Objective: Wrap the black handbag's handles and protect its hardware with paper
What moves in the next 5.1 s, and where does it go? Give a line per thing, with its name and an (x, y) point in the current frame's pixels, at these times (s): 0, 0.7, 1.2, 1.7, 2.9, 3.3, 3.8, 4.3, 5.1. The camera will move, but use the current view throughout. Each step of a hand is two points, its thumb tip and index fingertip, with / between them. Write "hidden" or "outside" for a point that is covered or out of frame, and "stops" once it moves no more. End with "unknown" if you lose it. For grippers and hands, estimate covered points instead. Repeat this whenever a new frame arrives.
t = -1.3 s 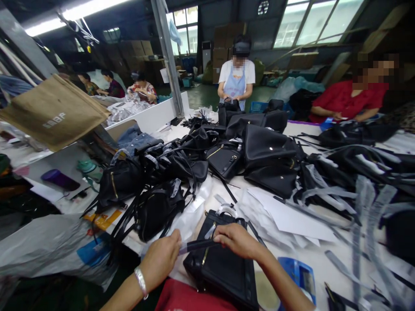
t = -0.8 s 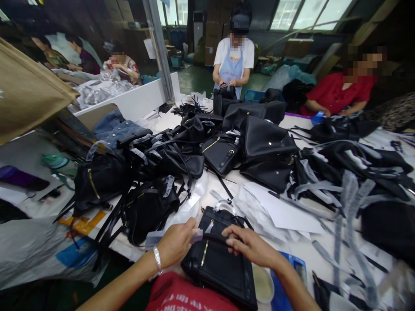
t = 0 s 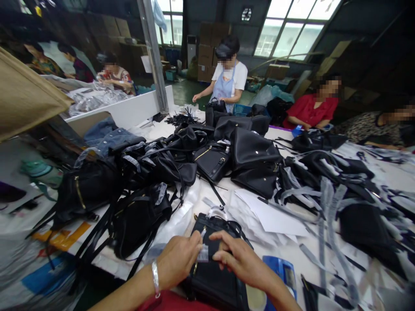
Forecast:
long translucent strap sleeve: (178, 251) (178, 278) (159, 308) (172, 263) (198, 237) (201, 231) (203, 226) (206, 223) (199, 227)
left hand: (202, 248)/(202, 251) outside (169, 296)/(174, 258) (180, 252)/(179, 257) (200, 229)/(196, 237) (203, 223)/(198, 231) (204, 219)/(202, 225) (209, 217)/(207, 221) unknown
right hand: (215, 255)/(210, 246) (235, 254)/(238, 259) (203, 272)/(208, 272) (214, 246)/(213, 246) (207, 235)/(204, 236) (213, 220)/(212, 221) (210, 218)/(209, 217) (214, 213)/(210, 213) (223, 210)/(220, 209)

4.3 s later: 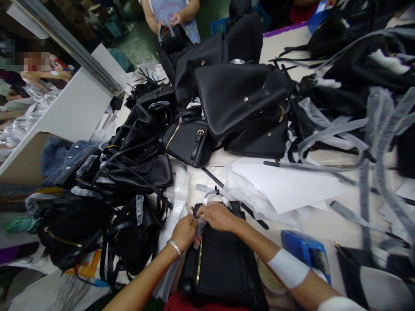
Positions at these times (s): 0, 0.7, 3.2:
long translucent strap sleeve: (196, 232) (185, 247) (169, 276)
right hand: (204, 216)/(199, 216) (215, 206)/(211, 205) (175, 253)/(180, 252)

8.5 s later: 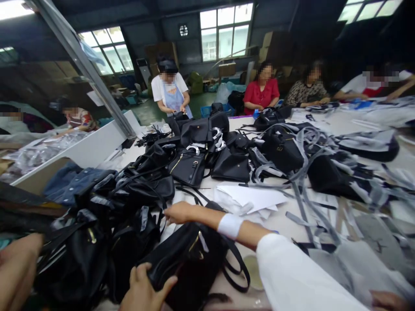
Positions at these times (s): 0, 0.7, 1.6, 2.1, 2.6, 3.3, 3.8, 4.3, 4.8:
black handbag with gold zipper: (189, 259) (194, 264) (196, 275) (196, 276) (204, 263) (203, 268) (208, 260) (209, 248) (205, 255)
right hand: (168, 225)/(172, 225) (210, 262)/(210, 254) (239, 168)/(243, 170) (155, 217)/(157, 206) unknown

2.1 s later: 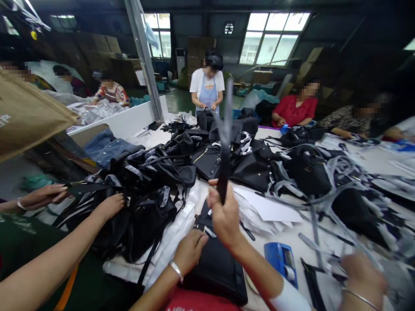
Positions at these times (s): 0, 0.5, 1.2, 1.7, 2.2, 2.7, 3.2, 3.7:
black handbag with gold zipper: (217, 257) (223, 251) (223, 254) (220, 249) (221, 239) (215, 244) (215, 254) (214, 255)
left hand: (209, 243)/(209, 236) (203, 249)/(208, 249) (190, 281)/(183, 249) (191, 249)/(188, 251) (203, 253)/(198, 254) (192, 263)/(192, 264) (190, 236)/(188, 248) (199, 236)/(203, 244)

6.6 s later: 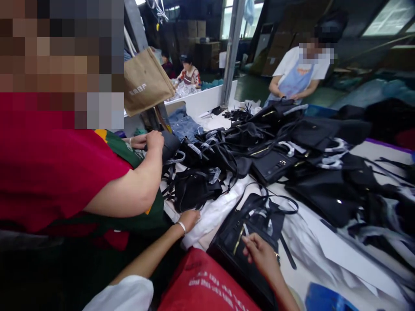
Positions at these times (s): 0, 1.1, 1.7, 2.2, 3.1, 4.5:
long translucent strap sleeve: (211, 214) (214, 206) (198, 208) (192, 198) (211, 205) (215, 206)
right hand: (244, 235)/(244, 244) (217, 230)/(215, 231) (192, 231)/(190, 232) (195, 224)/(195, 224) (224, 204)/(222, 206) (226, 203)/(225, 209)

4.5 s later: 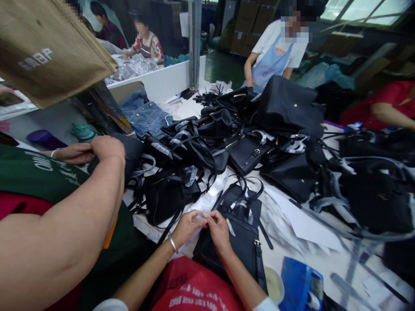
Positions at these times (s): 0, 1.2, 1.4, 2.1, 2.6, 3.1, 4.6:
long translucent strap sleeve: (195, 223) (187, 225) (183, 224) (190, 218) (191, 218) (193, 216) (190, 223)
left hand: (205, 219)/(207, 218) (192, 214)/(191, 219) (191, 212)/(190, 217) (198, 206)/(196, 211) (201, 207)/(199, 212) (203, 209)/(202, 211) (199, 230)/(201, 232)
right hand: (206, 215)/(207, 220) (218, 213)/(217, 213) (211, 211)/(210, 213) (222, 201)/(218, 202) (222, 202)/(221, 203) (222, 206)/(221, 206) (208, 215)/(209, 218)

